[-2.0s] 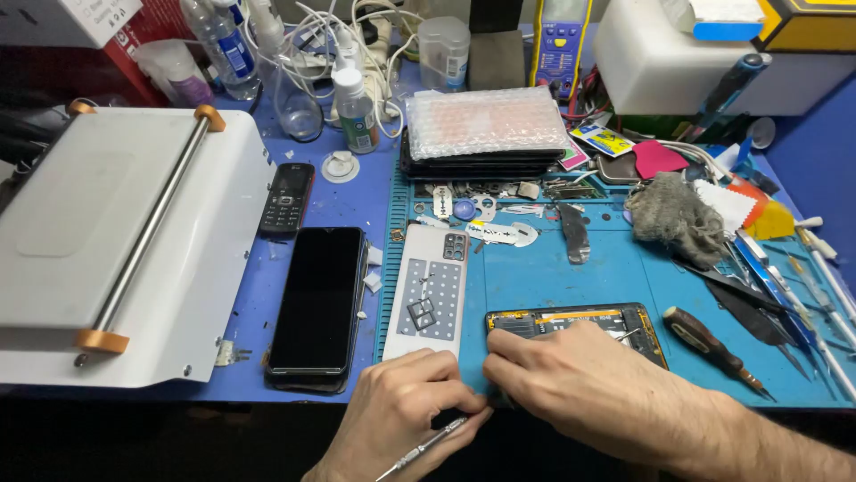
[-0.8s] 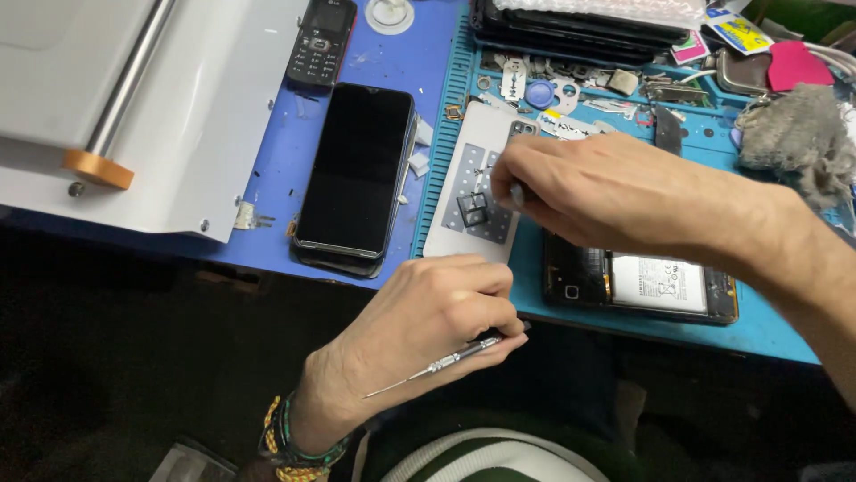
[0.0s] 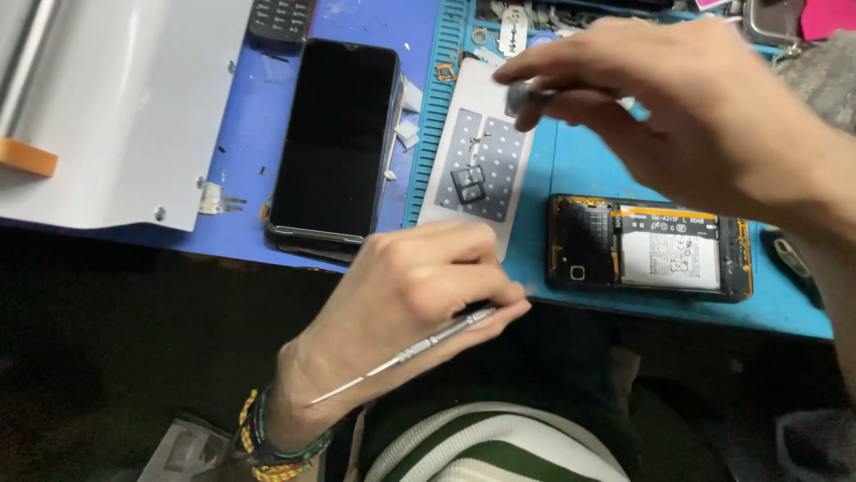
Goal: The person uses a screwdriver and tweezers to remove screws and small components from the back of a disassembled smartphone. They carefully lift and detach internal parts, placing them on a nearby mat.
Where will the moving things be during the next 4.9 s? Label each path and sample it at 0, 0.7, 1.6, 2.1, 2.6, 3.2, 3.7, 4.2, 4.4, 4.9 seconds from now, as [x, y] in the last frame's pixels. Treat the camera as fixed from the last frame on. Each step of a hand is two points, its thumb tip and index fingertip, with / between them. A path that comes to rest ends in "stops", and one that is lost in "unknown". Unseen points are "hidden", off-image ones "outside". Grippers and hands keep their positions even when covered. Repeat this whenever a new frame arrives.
dark gray precision screwdriver: [555, 95] [668, 224] [653, 223] [641, 225] [657, 240] [637, 232] [671, 234] [627, 242] [628, 236] [628, 233]
silver metal pry tool: [420, 347] [469, 314] [472, 313] [475, 315] [483, 307] [486, 309] [488, 315] [483, 314] [467, 326] [475, 324]
left hand: [514, 301]/[493, 303] [552, 273]/[556, 262] [554, 273]/[555, 269] [552, 273]/[557, 265] [562, 280]/[552, 280] [548, 287]/[553, 280] [550, 293]/[554, 286] [552, 288]/[555, 280] [549, 288]/[551, 280] [555, 282]/[558, 271]
right hand: [557, 109]/[508, 67] [680, 216]/[762, 168] [678, 205]/[725, 163] [596, 235]/[658, 194] [601, 252]/[616, 184] [642, 242]/[645, 175] [627, 281]/[641, 250] [633, 241]/[646, 195] [624, 252]/[650, 189] [653, 216]/[674, 190]

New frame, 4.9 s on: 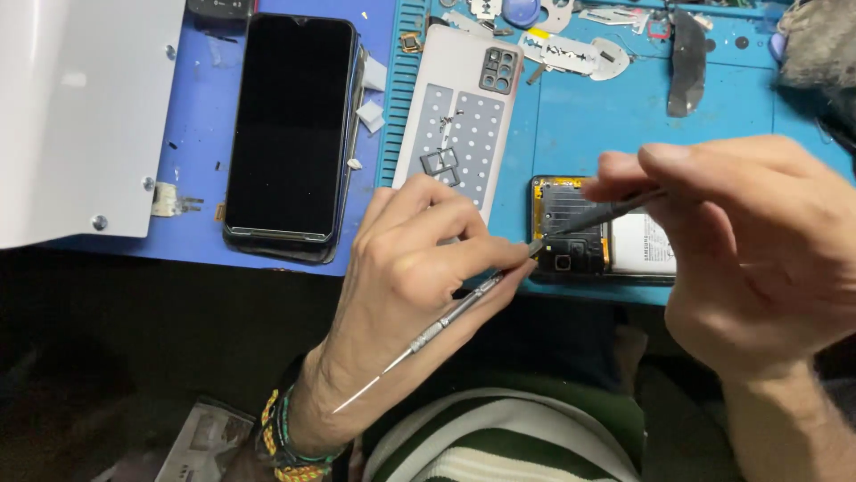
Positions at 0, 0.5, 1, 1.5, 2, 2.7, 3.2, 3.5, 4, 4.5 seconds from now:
dark gray precision screwdriver: [613, 210] [608, 213] [582, 222] [604, 228] [590, 231] [601, 224] [612, 196] [607, 192] [605, 206] [601, 192]
silver metal pry tool: [436, 328] [462, 354] [473, 378] [495, 347] [495, 355] [490, 359] [480, 370] stops
left hand: [527, 274]/[528, 262] [530, 270]/[534, 262] [526, 274]/[525, 279] [533, 257]/[522, 287] [535, 267]/[521, 294] [535, 268]/[520, 290] [533, 269]/[532, 274] [527, 273]/[535, 264] [527, 265]/[533, 260] [524, 264]/[531, 258]
right hand: [644, 186]/[667, 157] [641, 206]/[657, 166] [597, 209]/[628, 176] [600, 240]/[630, 202] [577, 222]/[619, 194] [603, 210]/[647, 190] [633, 184]/[643, 125] [630, 174]/[643, 116] [611, 184]/[661, 166] [640, 165]/[642, 121]

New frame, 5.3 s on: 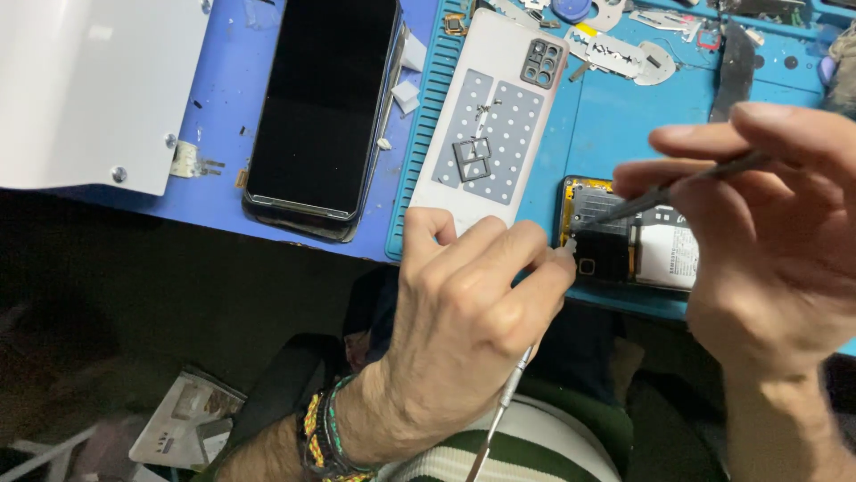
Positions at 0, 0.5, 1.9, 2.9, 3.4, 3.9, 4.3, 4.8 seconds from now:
dark gray precision screwdriver: [666, 193] [670, 225] [715, 195] [655, 214] [648, 206] [651, 225] [650, 212] [656, 203]
silver metal pry tool: [515, 378] [515, 393] [480, 354] [491, 338] [514, 325] [509, 321] [506, 325] [490, 342]
left hand: [559, 268]/[565, 267] [563, 265]/[571, 268] [557, 264]/[564, 268] [556, 260]/[559, 269] [559, 258]/[547, 276] [566, 258]/[554, 276] [564, 261]/[560, 274] [559, 264]/[553, 271]
right hand: [684, 176]/[756, 113] [657, 228]/[629, 189] [726, 170]/[812, 80] [662, 207]/[743, 174] [654, 201]/[711, 168] [662, 209]/[710, 207] [679, 189]/[706, 159] [721, 184]/[744, 147]

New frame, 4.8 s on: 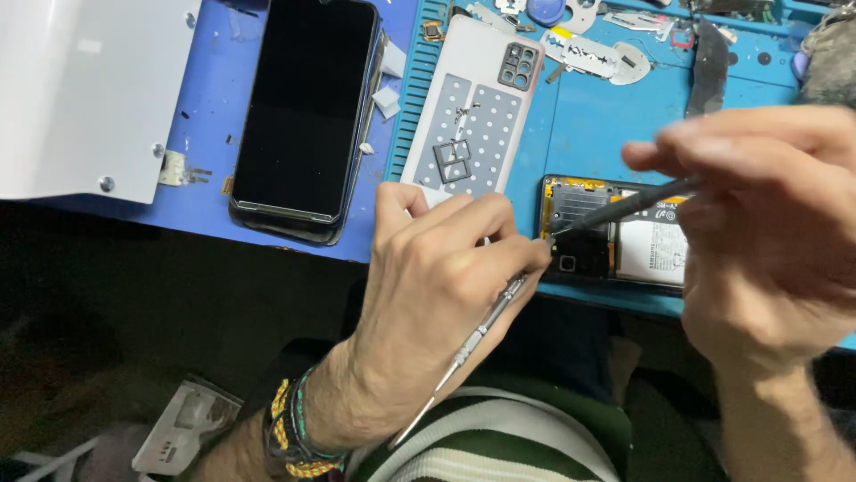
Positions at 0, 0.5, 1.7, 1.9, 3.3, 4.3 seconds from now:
dark gray precision screwdriver: [630, 205] [639, 196] [638, 202] [639, 185] [603, 245] [509, 124]
silver metal pry tool: [472, 343] [466, 348] [467, 350] [466, 350] [465, 349] [449, 349]
left hand: [537, 266]/[532, 272] [527, 262]/[531, 270] [530, 259]/[525, 273] [531, 263]/[529, 271] [528, 259]/[519, 281] [518, 272]/[516, 281]
right hand: [690, 186]/[708, 150] [708, 167]/[725, 122] [687, 174]/[717, 136] [701, 170]/[712, 102] [610, 243]/[562, 223] [510, 116]/[504, 85]

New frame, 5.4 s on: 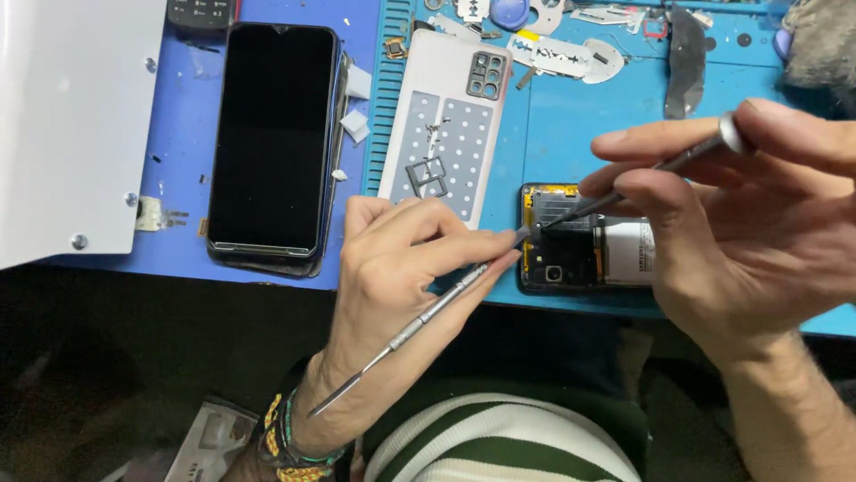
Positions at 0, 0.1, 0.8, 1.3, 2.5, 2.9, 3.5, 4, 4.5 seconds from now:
dark gray precision screwdriver: [637, 185] [632, 184] [617, 195] [597, 201] [583, 192] [593, 204] [591, 201] [599, 198] [593, 189]
silver metal pry tool: [415, 327] [415, 325] [437, 315] [438, 311] [439, 308] [440, 309] [442, 317] [445, 331] [441, 332]
left hand: [509, 265]/[518, 255] [514, 266]/[518, 258] [515, 265]/[520, 255] [514, 263]/[509, 261] [518, 264]/[509, 267] [520, 266]/[512, 264] [516, 265]/[509, 267] [514, 264]/[500, 273] [512, 266]/[503, 273]
right hand: [640, 170]/[752, 104] [634, 175]/[751, 99] [562, 210]/[693, 150] [595, 173]/[691, 143] [633, 171]/[640, 112] [613, 183]/[681, 143] [632, 176]/[642, 135] [628, 156]/[664, 123] [638, 179]/[655, 113]

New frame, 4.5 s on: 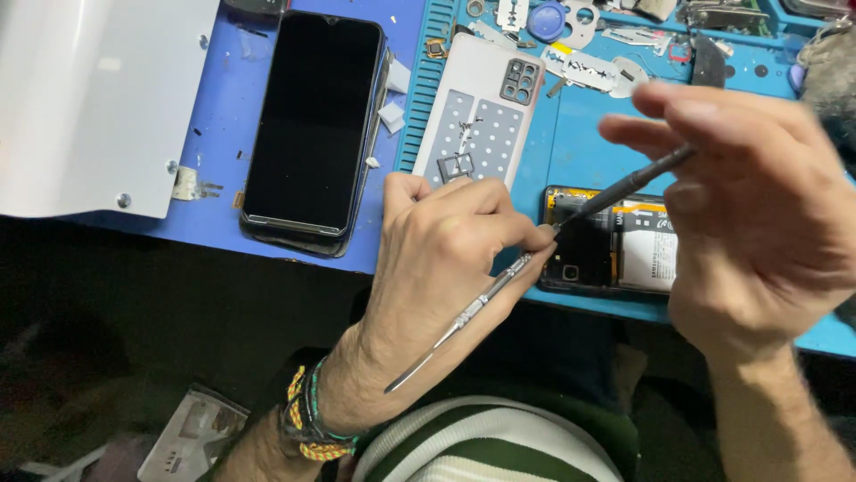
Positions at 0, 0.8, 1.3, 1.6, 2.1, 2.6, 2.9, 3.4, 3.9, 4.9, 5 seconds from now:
dark gray precision screwdriver: [629, 185] [642, 189] [629, 172] [600, 176] [663, 228] [751, 186] [748, 185] [486, 134] [521, 104] [651, 152] [648, 153]
silver metal pry tool: [471, 311] [472, 316] [470, 315] [472, 314] [471, 316] [475, 321] [457, 356] [427, 344] [424, 334] [455, 253] [457, 251]
left hand: [544, 253]/[536, 259] [544, 253]/[540, 258] [544, 257]/[537, 259] [542, 258]/[538, 258] [538, 253]/[534, 258] [538, 258]/[534, 260] [525, 262]/[523, 275] [500, 276]/[494, 282] [495, 264]/[490, 269] [533, 216]/[533, 213] [533, 215]/[534, 211]
right hand: [672, 178]/[695, 115] [665, 155]/[710, 126] [678, 150]/[693, 92] [634, 158]/[647, 100] [626, 205]/[605, 196] [603, 234]/[577, 208] [596, 227]/[583, 201] [494, 128]/[472, 111] [516, 126]/[478, 91] [660, 137]/[757, 68] [664, 136]/[752, 68]

